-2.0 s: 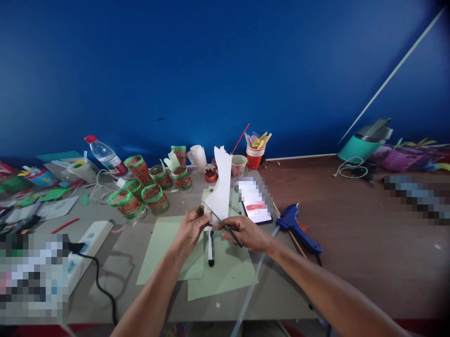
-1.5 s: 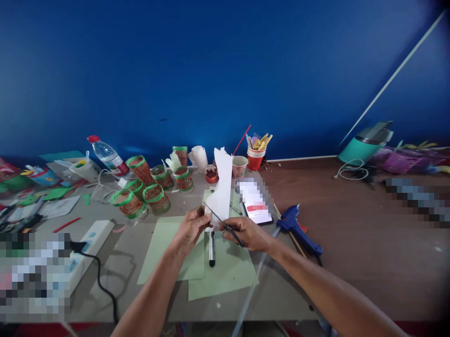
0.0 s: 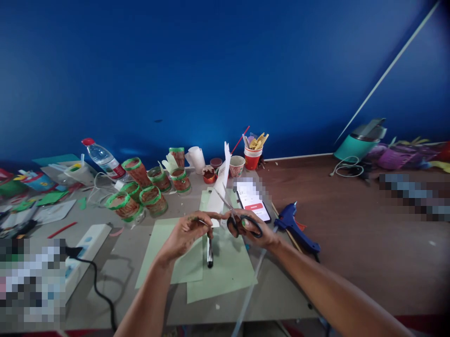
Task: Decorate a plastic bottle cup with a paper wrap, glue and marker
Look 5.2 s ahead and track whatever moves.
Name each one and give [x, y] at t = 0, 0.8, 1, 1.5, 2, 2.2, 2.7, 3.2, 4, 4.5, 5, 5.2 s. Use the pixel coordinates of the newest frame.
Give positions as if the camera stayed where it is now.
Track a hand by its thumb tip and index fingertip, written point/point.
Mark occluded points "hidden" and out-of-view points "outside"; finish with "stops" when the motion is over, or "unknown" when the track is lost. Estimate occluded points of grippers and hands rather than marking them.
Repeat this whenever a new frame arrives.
black-handled scissors: [236, 216] [240, 205] [240, 205] [228, 222] [225, 227] [224, 228] [223, 230] stops
large white paper sheet: [221, 185] [216, 183] [206, 177] [200, 178] stops
small white paper cutout: hidden hidden [201, 211] [203, 212] [206, 213] [206, 212] [210, 213] [212, 214] [211, 214] stops
left hand: [210, 226]/[212, 226] [211, 229]/[213, 231] [202, 212]/[204, 213] [203, 209]/[200, 204] [206, 209]/[203, 210] [206, 209]/[204, 212] [211, 211]/[209, 218] [214, 213]/[211, 219] [214, 213]/[211, 219] [214, 214]/[210, 219] [211, 213]/[208, 218] [209, 213]/[207, 218]
right hand: [246, 223]/[225, 221] [246, 210]/[229, 202] [245, 210]/[229, 205] [230, 234]/[218, 224] [222, 239]/[217, 227] [222, 239]/[217, 228] [222, 242]/[217, 229] [221, 241]/[218, 232] [221, 240]/[220, 237] [220, 241]/[219, 239] stops

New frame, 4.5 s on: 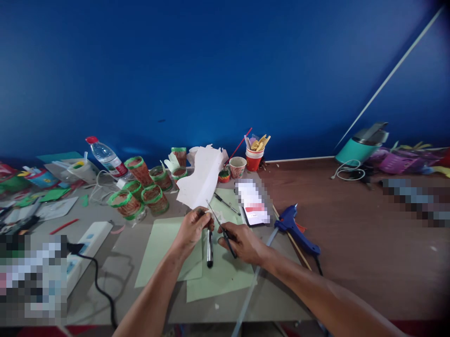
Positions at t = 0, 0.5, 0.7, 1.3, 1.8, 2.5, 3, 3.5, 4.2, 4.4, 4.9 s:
left hand: [215, 214]/[211, 219] [212, 213]/[209, 218] [210, 213]/[208, 218] [210, 212]/[205, 218] [209, 212]/[206, 218] [210, 212]/[206, 211] [210, 212]/[206, 210] [213, 214]/[209, 213] [214, 214]/[209, 213] [214, 214]/[209, 213] [209, 210]/[203, 206]
right hand: [220, 241]/[220, 239] [221, 241]/[221, 241] [220, 242]/[221, 241] [219, 243]/[220, 242] [220, 243]/[220, 243] [226, 232]/[222, 231] [219, 239]/[220, 235] stops

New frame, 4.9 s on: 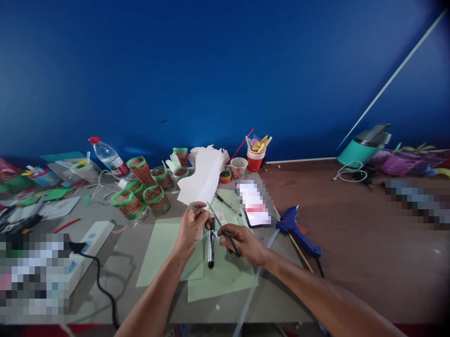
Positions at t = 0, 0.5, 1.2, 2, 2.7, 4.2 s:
small white paper cutout: [208, 211] [205, 209] [212, 213] [212, 217] stops
left hand: [211, 210]/[204, 207] [207, 209]/[200, 205] [215, 213]/[212, 220] [215, 216]/[210, 223] stops

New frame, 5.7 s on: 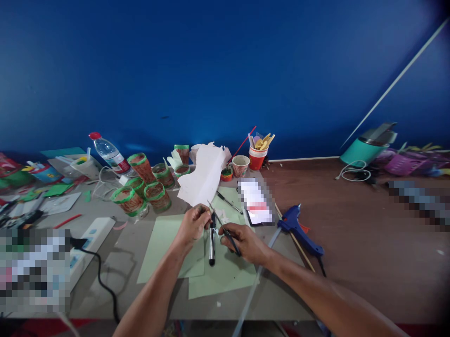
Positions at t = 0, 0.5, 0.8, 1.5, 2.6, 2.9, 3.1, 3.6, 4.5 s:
black-handled scissors: [224, 229] [224, 229] [230, 225] [234, 220] [229, 214] [228, 221] [232, 215] [224, 222] [222, 233]
small white paper cutout: [211, 211] [209, 211] [207, 211] [209, 214] [208, 212] [205, 210] [204, 210] [200, 209] [205, 208]
left hand: [212, 214]/[210, 218] [209, 211]/[208, 217] [208, 208]/[206, 214] [212, 212]/[207, 212] [208, 210]/[204, 208] [205, 209]/[203, 207] [205, 208]/[202, 206] [201, 207]/[200, 205] [206, 209]/[202, 200]
right hand: [219, 241]/[221, 240] [217, 242]/[221, 241] [225, 233]/[224, 232] [231, 224]/[227, 223] [228, 228]/[229, 216] [230, 233]/[230, 212] [231, 226]/[233, 214] [227, 236]/[229, 226] [209, 209]/[207, 213]

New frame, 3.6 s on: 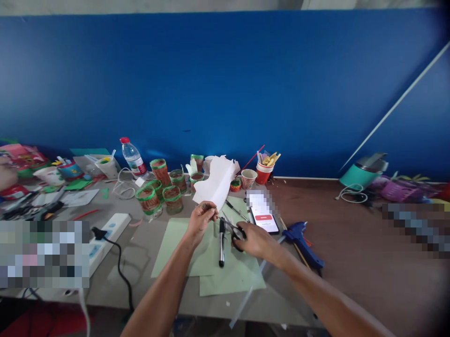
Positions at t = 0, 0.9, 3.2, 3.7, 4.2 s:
black-handled scissors: [233, 227] [240, 241] stops
small white paper cutout: [214, 212] [219, 211] [227, 211] [229, 208] [237, 202]
plastic bottle cup with brown wrap and green trim: [173, 199] [173, 199] hidden [168, 196] [205, 198]
right hand: [236, 241]/[237, 232] [223, 212]/[220, 216] [232, 211]/[229, 214] [232, 209]/[230, 212] [239, 203]/[236, 205]

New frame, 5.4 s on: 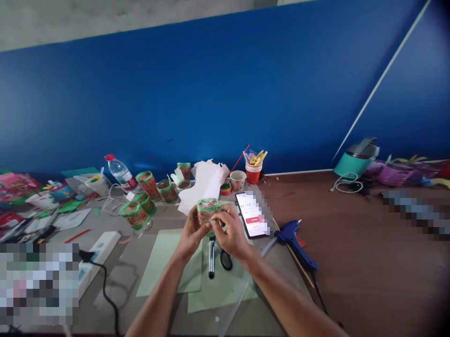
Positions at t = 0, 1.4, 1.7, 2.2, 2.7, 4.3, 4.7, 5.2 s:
blue hot glue gun: [293, 240] [293, 240] [293, 240] [293, 240] [280, 230] [246, 220] [243, 225] [246, 220]
left hand: [211, 223]/[203, 204] [205, 219]/[203, 210] [206, 221]/[204, 211] [207, 219]/[204, 215] [208, 221]/[205, 216] [207, 219]/[205, 215] [210, 221]/[209, 217] [212, 225]/[201, 210]
right hand: [215, 221]/[211, 222] [218, 221]/[208, 219] [218, 222]/[205, 220] [228, 211]/[221, 204] [274, 233]/[270, 222] [238, 234]/[234, 228] [235, 237]/[233, 234] [237, 231]/[237, 228]

